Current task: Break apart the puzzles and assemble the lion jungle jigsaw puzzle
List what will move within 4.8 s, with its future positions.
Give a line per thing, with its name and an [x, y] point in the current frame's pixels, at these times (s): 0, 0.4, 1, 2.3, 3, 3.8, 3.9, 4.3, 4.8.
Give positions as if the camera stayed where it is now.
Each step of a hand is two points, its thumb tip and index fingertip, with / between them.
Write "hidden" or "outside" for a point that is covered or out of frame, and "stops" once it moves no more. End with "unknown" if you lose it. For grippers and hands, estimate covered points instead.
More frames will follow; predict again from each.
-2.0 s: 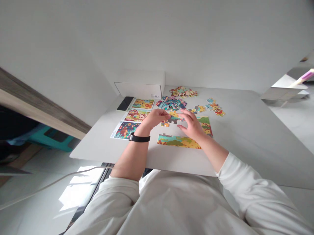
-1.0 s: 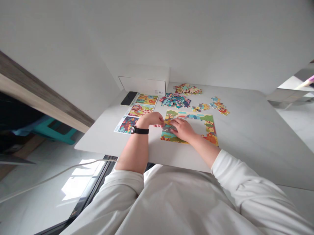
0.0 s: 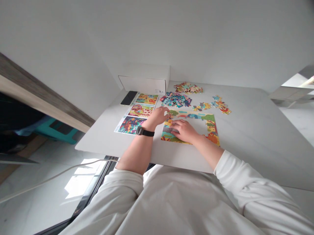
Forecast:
grey hippo puzzle piece: [215, 104] [215, 104] [215, 104] hidden hidden [206, 106] [206, 105] [204, 103] [194, 108]
left hand: [168, 116]/[169, 112] [170, 116]/[172, 111] [171, 117]/[173, 112] [170, 101]/[171, 99] [187, 88]/[188, 81] [188, 84]/[188, 80] [188, 82]/[187, 79] [192, 86]/[191, 82] [190, 102]/[190, 98]
right hand: [172, 132]/[169, 129] [172, 132]/[169, 129] [172, 131]/[169, 129] [204, 102]/[201, 101] [213, 97]/[211, 95] [203, 110]/[204, 105] [205, 108]/[205, 104] [202, 101]/[202, 100] [195, 103]/[196, 99]

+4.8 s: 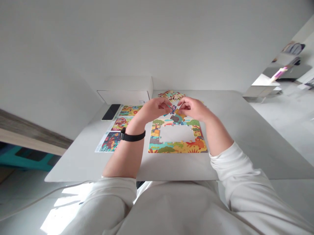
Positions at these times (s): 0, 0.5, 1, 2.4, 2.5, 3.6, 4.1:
grey hippo puzzle piece: [178, 116] [173, 118] [172, 117] [162, 137] stops
left hand: [171, 112]/[172, 108] [171, 118]/[170, 117] [171, 117]/[168, 116] [159, 132]/[161, 130] [159, 133]/[160, 131] [157, 139]/[157, 134] [157, 139]/[157, 133]
right hand: [177, 113]/[178, 108] [174, 112]/[174, 108] [175, 114]/[175, 111] [166, 134]/[165, 134] stops

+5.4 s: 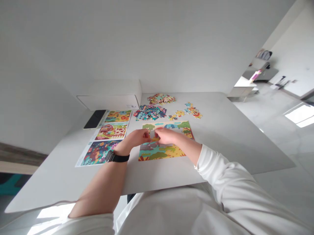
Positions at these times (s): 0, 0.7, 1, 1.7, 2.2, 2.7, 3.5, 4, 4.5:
yellow puzzle piece with dark patch: [173, 117] [173, 117] [173, 117] [173, 117] [175, 116] [162, 128] stops
left hand: [150, 141]/[147, 139] [144, 126]/[136, 129] [143, 124]/[137, 128] [145, 126]/[141, 128] [147, 126]/[143, 128] [159, 129]/[157, 129] [164, 130]/[160, 132] stops
right hand: [157, 145]/[156, 139] [164, 130]/[163, 128] [181, 113]/[177, 111] [174, 119]/[172, 116] [174, 114]/[175, 113] [160, 125]/[160, 121] [169, 128]/[170, 129] [169, 128]/[169, 126] [169, 133]/[165, 125]

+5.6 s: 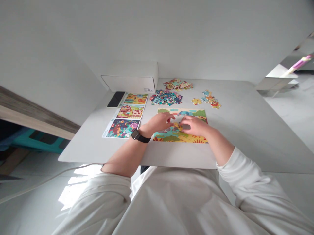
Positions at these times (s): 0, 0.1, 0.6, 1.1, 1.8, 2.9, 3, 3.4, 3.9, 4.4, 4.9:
orange lion puzzle piece: [215, 104] [215, 104] [215, 104] [215, 104] [215, 104] [215, 104] [215, 104] [215, 104] [214, 103] [200, 108] [180, 119]
left hand: [172, 124]/[174, 120] [172, 124]/[175, 121] [171, 125]/[174, 122] [174, 128]/[174, 122] [174, 125]/[174, 120] [172, 122]/[172, 119] [171, 121]/[172, 119] [170, 116]/[171, 115] [172, 114]/[173, 114] [180, 115]/[178, 112] [182, 116]/[176, 119]
right hand: [182, 130]/[179, 127] [182, 131]/[179, 127] [181, 131]/[178, 128] [181, 131]/[178, 127] [180, 133]/[177, 134] [179, 133]/[177, 133] [179, 133]/[177, 133] [208, 104]/[205, 101] [216, 109]/[216, 104] [202, 114]/[201, 104] [187, 122]/[183, 109]

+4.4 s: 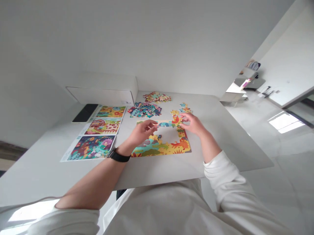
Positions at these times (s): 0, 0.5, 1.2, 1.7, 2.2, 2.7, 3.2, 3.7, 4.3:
orange lion puzzle piece: [178, 120] [159, 132] [161, 129] [162, 131] [160, 130] [162, 130] [175, 133] [176, 140] [176, 140]
left hand: [159, 128]/[158, 125] [160, 129]/[156, 132] [161, 129]/[158, 133] [160, 128]/[157, 131] [159, 126]/[155, 131] [160, 127]/[157, 132] [163, 140]/[165, 134] [167, 154]/[173, 143] [168, 155]/[173, 144]
right hand: [180, 125]/[179, 116] [166, 134]/[162, 122] [167, 125]/[168, 130] [167, 126]/[169, 131] [167, 126]/[167, 126] [167, 133]/[164, 127] [177, 137]/[176, 132] [180, 142]/[178, 139] [179, 142]/[176, 139]

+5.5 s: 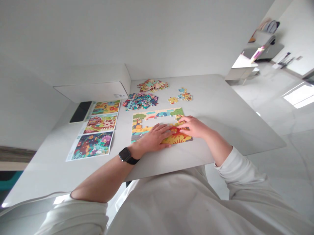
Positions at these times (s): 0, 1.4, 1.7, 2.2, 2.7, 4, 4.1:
yellow and brown puzzle piece: [187, 97] [187, 97] [187, 97] [187, 98] [155, 94] [150, 105] [150, 106]
left hand: [170, 146]/[175, 133] [154, 89]/[156, 92] [159, 92]/[160, 96] [157, 95]/[158, 99] [146, 93]/[146, 91] [148, 106]/[147, 102] [148, 107]/[148, 103]
right hand: [180, 130]/[176, 129] [192, 96]/[191, 95] [190, 97]/[191, 95] [190, 98]/[192, 96] [159, 93]/[162, 90] [158, 110]/[154, 104] [158, 110]/[154, 104]

